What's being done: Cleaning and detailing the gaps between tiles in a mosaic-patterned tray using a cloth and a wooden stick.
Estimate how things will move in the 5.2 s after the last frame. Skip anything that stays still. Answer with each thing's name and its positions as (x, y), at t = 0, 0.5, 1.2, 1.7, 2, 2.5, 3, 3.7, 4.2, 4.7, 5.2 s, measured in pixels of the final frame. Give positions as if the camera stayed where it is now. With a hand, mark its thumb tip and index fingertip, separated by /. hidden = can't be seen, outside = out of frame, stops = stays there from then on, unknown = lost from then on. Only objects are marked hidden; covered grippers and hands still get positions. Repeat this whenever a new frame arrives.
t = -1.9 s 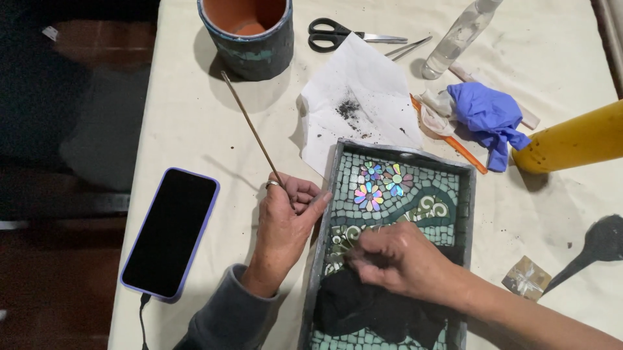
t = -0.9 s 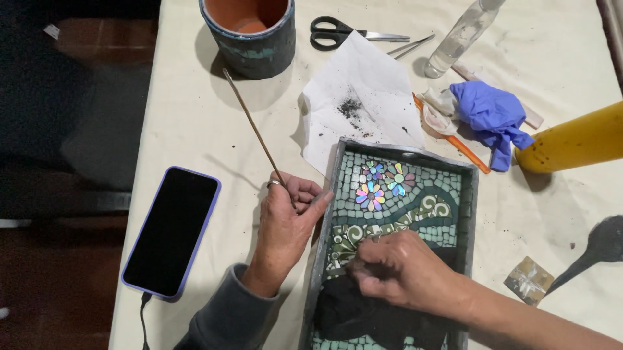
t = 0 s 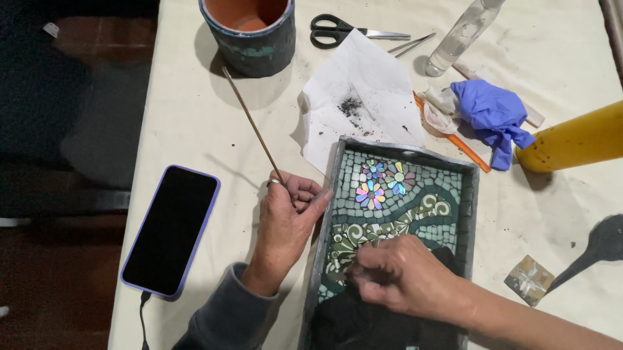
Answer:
flat metal scraping blade: (344, 273) (347, 254) (352, 222) (345, 231) stops
right hand: (363, 287)/(365, 286) (367, 264)/(368, 267) (363, 235)/(359, 234) (358, 242)/(354, 243) (357, 245)/(358, 245) (356, 246)/(358, 246) (360, 244)/(361, 248) (357, 245)/(358, 247) (356, 249)/(359, 249) (358, 245)/(357, 249) (358, 242)/(354, 242)

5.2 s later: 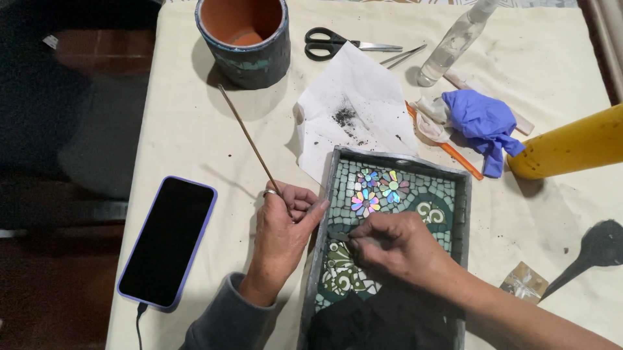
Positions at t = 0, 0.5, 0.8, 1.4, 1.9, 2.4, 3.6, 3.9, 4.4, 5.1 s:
flat metal scraping blade: (344, 237) (343, 245) (343, 242) (343, 244) (342, 252) (344, 252) (337, 216) stops
right hand: (358, 248)/(353, 248) (356, 257)/(359, 259) (355, 255)/(356, 257) (353, 257)/(356, 259) (356, 259)/(361, 262) (356, 262)/(361, 264) (346, 204)/(339, 209) (345, 204)/(334, 207) (340, 213)/(326, 213) (342, 207)/(331, 210)

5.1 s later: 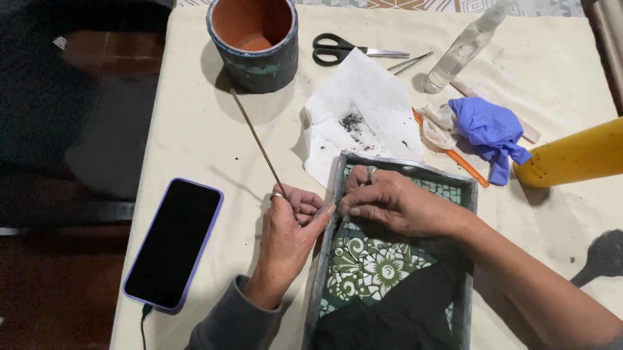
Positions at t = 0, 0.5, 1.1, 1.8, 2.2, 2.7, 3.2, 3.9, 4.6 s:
right hand: (350, 211)/(339, 215) (348, 213)/(342, 216) (354, 210)/(349, 216) (353, 214)/(348, 218) (356, 209)/(350, 214) (349, 219)/(345, 226) (352, 214)/(348, 222) (353, 217)/(353, 221) (357, 209)/(356, 210)

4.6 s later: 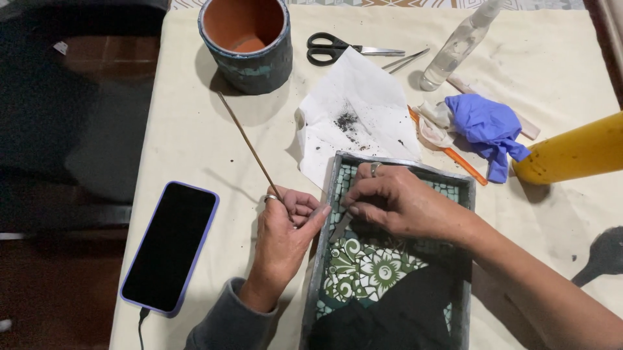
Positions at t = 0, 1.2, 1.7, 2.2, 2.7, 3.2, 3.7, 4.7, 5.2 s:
flat metal scraping blade: (343, 224) (347, 229) (357, 252) (352, 250) stops
right hand: (354, 211)/(353, 212) (361, 226)/(367, 226) (376, 262)/(373, 250) (369, 255)/(370, 256) (367, 253)/(369, 257) (365, 252)/(368, 256) (362, 251)/(365, 257) (365, 251)/(367, 255) (364, 251)/(370, 257)

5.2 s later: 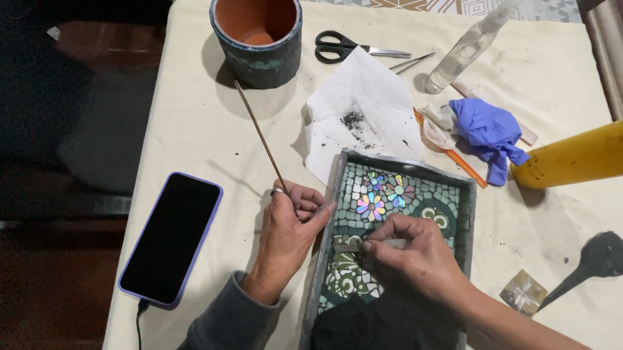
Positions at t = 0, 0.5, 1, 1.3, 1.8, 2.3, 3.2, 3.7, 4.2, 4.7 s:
flat metal scraping blade: (353, 247) (352, 246) (342, 277) (342, 266) (339, 267) (336, 289) (333, 296) (332, 301) (334, 307) (336, 262)
right hand: (366, 249)/(372, 254) (364, 248)/(369, 254) (358, 287)/(362, 287) (359, 276)/(351, 275) (356, 281)/(354, 281) (353, 304)/(351, 299) (351, 306)/(342, 302) (352, 316)/(355, 314) (357, 321)/(361, 318) (355, 281)/(342, 265)

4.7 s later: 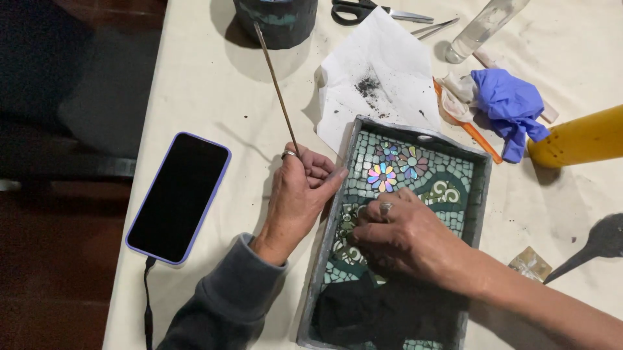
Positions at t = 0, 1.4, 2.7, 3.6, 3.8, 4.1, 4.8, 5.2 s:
flat metal scraping blade: (349, 234) hidden (349, 276) (335, 268) (335, 269) (335, 266) (330, 278) (325, 288)
black cloth: (382, 309) (382, 309) (404, 227) (399, 239) stops
right hand: (367, 254)/(354, 238) (366, 258)/(354, 250) (374, 291)/(359, 259) (350, 264)/(353, 264) (353, 266)/(351, 264) (358, 265)/(351, 260) (350, 277)/(350, 272) (343, 291)/(339, 281)

